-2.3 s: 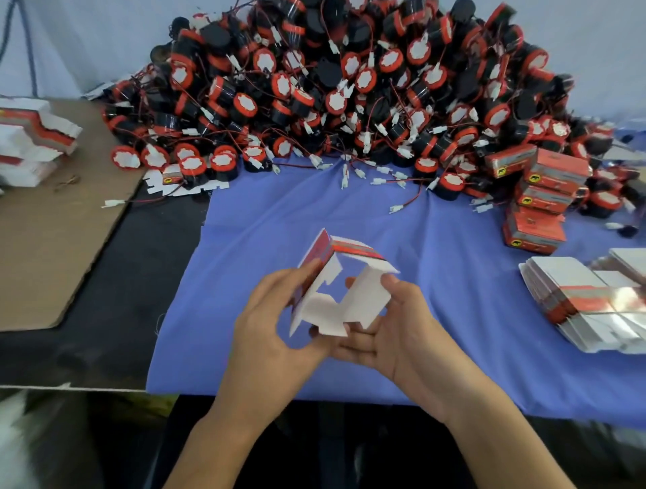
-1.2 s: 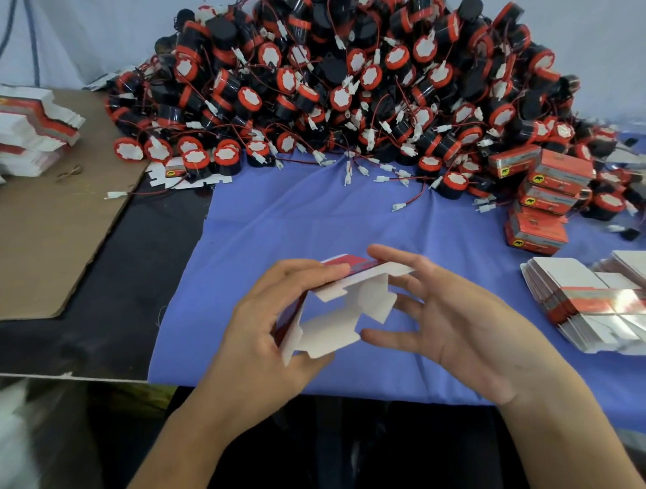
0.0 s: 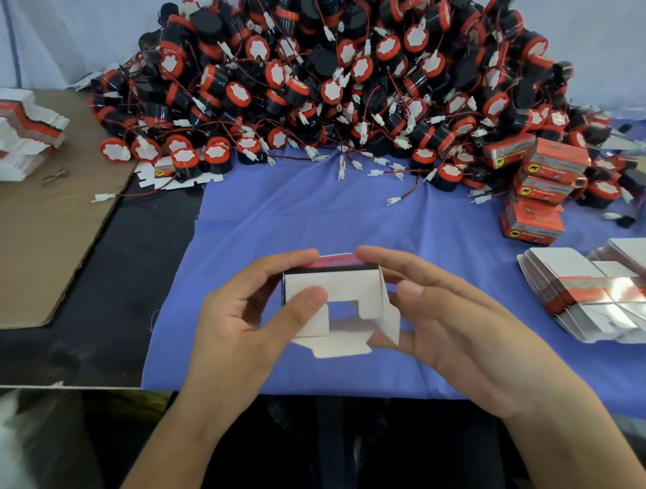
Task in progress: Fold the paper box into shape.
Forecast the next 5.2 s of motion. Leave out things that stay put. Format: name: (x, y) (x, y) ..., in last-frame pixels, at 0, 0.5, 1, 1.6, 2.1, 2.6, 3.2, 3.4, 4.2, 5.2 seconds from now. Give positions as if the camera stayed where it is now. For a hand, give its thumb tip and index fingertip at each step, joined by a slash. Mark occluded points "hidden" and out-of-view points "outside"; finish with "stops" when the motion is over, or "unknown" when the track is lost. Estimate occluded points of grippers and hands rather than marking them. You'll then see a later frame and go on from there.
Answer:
red and white paper box: (338, 300) (339, 300) (346, 306) (328, 306) (343, 304) (351, 310) (359, 307) (356, 305) (350, 310) (361, 323)
left hand: (320, 294)/(317, 259) (330, 291)/(339, 273) (341, 308)/(354, 290) (321, 299)/(320, 278) (339, 300)/(347, 264) (339, 312)/(354, 276) (348, 308)/(366, 279) (370, 317)/(356, 260) (372, 348)/(368, 323) (370, 367)/(377, 309)
right hand: (395, 292)/(357, 260) (368, 305)/(359, 268) (368, 301)/(360, 277) (367, 359)/(365, 312) (363, 327)/(378, 301) (371, 325)/(374, 279) (366, 317)/(380, 285) (366, 309)/(379, 265) (384, 308)/(383, 308) (397, 319)/(393, 319)

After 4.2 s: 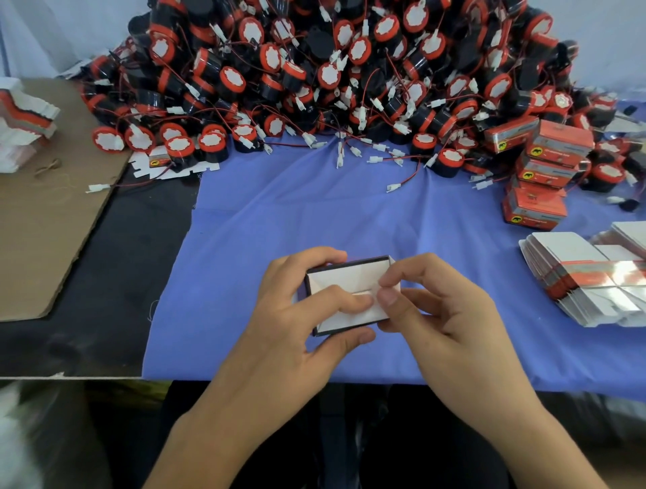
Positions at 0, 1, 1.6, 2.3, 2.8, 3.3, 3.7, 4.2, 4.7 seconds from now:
red and white paper box: (349, 295) (360, 307) (352, 309) (356, 306) (358, 309) (367, 321) (370, 317) (395, 312) (367, 294)
left hand: (372, 332)/(368, 308) (370, 352)/(376, 294) (354, 310)/(368, 277) (350, 304)/(364, 272) (384, 325)/(368, 258) (420, 368)/(376, 263) (407, 349)/(380, 253) (387, 322)/(374, 280) (311, 285)/(375, 283)
right hand: (384, 293)/(383, 292) (398, 304)/(393, 304) (378, 319)/(378, 302) (378, 317)/(380, 286) (382, 310)/(385, 273) (420, 332)/(378, 259) (410, 330)/(386, 251) (356, 358)/(504, 199) (352, 358)/(356, 333)

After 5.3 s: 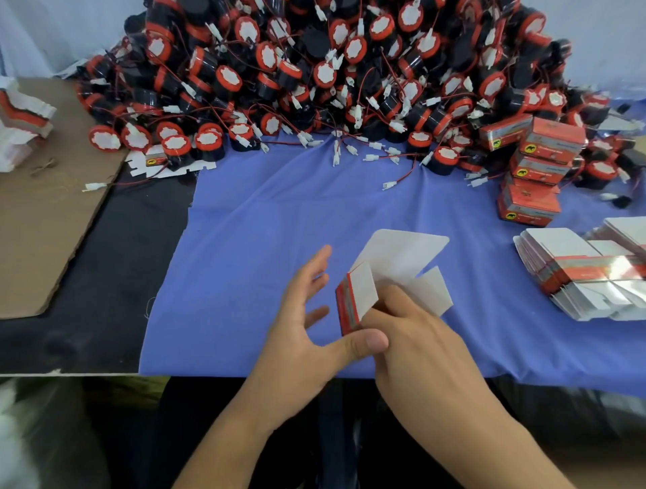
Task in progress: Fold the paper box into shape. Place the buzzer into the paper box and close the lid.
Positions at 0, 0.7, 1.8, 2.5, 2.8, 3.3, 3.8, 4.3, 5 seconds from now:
red and white paper box: (378, 292) (359, 294) (353, 300) stops
red and black wired buzzer: (443, 160) (443, 160) (443, 160) (434, 153) (419, 159) (382, 180) (381, 143) (320, 181) (353, 255)
red and black wired buzzer: hidden hidden hidden hidden (447, 156) (424, 188) (432, 181) stops
left hand: (389, 345)/(343, 252) (336, 320)/(335, 274) (384, 177)/(394, 169) (437, 166)/(428, 142) (420, 179)/(415, 149) (386, 197)/(383, 167) (374, 146)/(392, 123) (326, 209)/(315, 166) (353, 290)/(357, 229)
right hand: (389, 356)/(369, 354) (354, 329)/(331, 306) (430, 188)/(445, 181) (443, 164)/(439, 158) (438, 161)/(427, 163) (415, 193)/(413, 183) (394, 158)/(375, 175) (375, 255)/(389, 219) (429, 271)/(426, 223)

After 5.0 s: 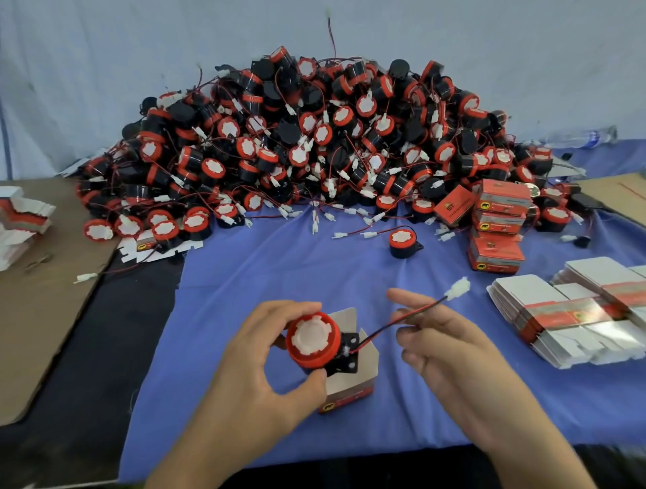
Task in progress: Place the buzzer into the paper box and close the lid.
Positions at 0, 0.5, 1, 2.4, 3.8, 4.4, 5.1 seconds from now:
red and white paper box: (348, 378) (348, 378) (348, 378) (348, 378) (315, 367) (317, 370) (323, 372)
red and black wired buzzer: (318, 343) (327, 355) (349, 351) (305, 371) hidden hidden (308, 376)
left hand: (324, 376)/(323, 313) (339, 380)/(330, 345) (364, 373)/(348, 332) (313, 392)/(316, 351) (287, 398)/(283, 397) (282, 405)/(258, 377) (283, 392)/(293, 375)
right hand: (397, 345)/(389, 298) (371, 305)/(378, 307) (385, 298)/(385, 305) (335, 329)/(337, 337) (287, 369)/(294, 382) (286, 375)/(285, 375) (335, 352)/(335, 347)

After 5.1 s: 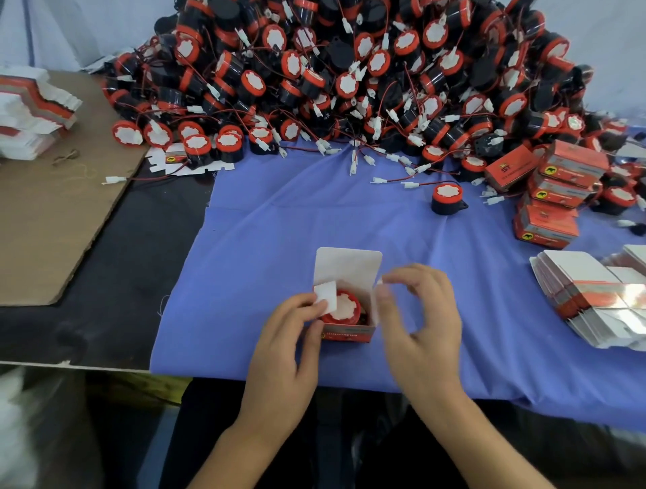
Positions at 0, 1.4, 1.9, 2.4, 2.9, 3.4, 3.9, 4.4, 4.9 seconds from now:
red and white paper box: (346, 311) (346, 314) (349, 318) (350, 317) (351, 320) (349, 321) (355, 319) stops
left hand: (317, 318)/(326, 304) (338, 302)/(330, 291) (338, 308)/(334, 294) (342, 318)/(341, 302) (339, 317)/(339, 295) (335, 319)/(336, 296) (351, 338)/(331, 281) (349, 339)/(336, 285) (371, 348)/(351, 296)
right hand: (378, 287)/(381, 282) (368, 302)/(355, 286) (374, 309)/(359, 293) (383, 325)/(359, 304) (374, 324)/(355, 303) (377, 331)/(345, 310) (375, 321)/(345, 292) (390, 324)/(342, 286) (373, 337)/(372, 290)

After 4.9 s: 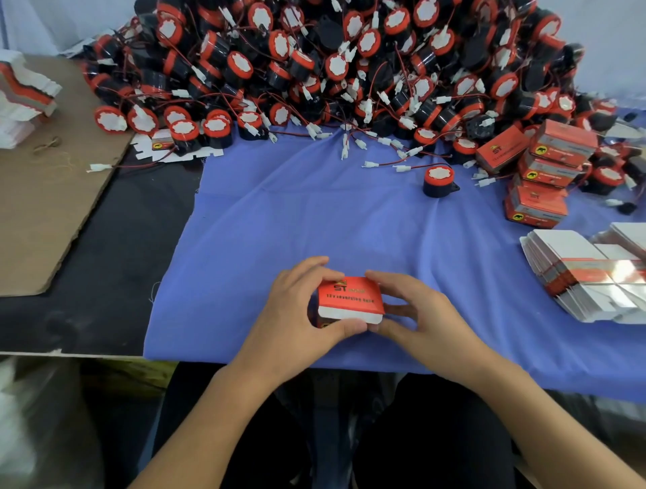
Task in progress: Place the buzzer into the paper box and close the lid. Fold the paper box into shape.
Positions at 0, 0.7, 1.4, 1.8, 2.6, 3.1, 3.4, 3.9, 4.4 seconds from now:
red and white paper box: (348, 301) (350, 301) (349, 301) (352, 299) (354, 298) (353, 297) (383, 288) (562, 189) (547, 178)
left hand: (364, 328)/(344, 278) (349, 305)/(346, 279) (340, 306)/(346, 283) (334, 309)/(339, 281) (334, 306)/(337, 299) (340, 306)/(338, 302) (360, 290)/(360, 281) (529, 209)/(544, 176) (528, 197)/(529, 171)
right hand: (367, 318)/(365, 271) (375, 305)/(368, 276) (378, 309)/(365, 282) (380, 320)/(368, 290) (370, 308)/(359, 297) (363, 317)/(363, 293) (396, 298)/(407, 282) (589, 213)/(574, 196) (576, 211)/(582, 176)

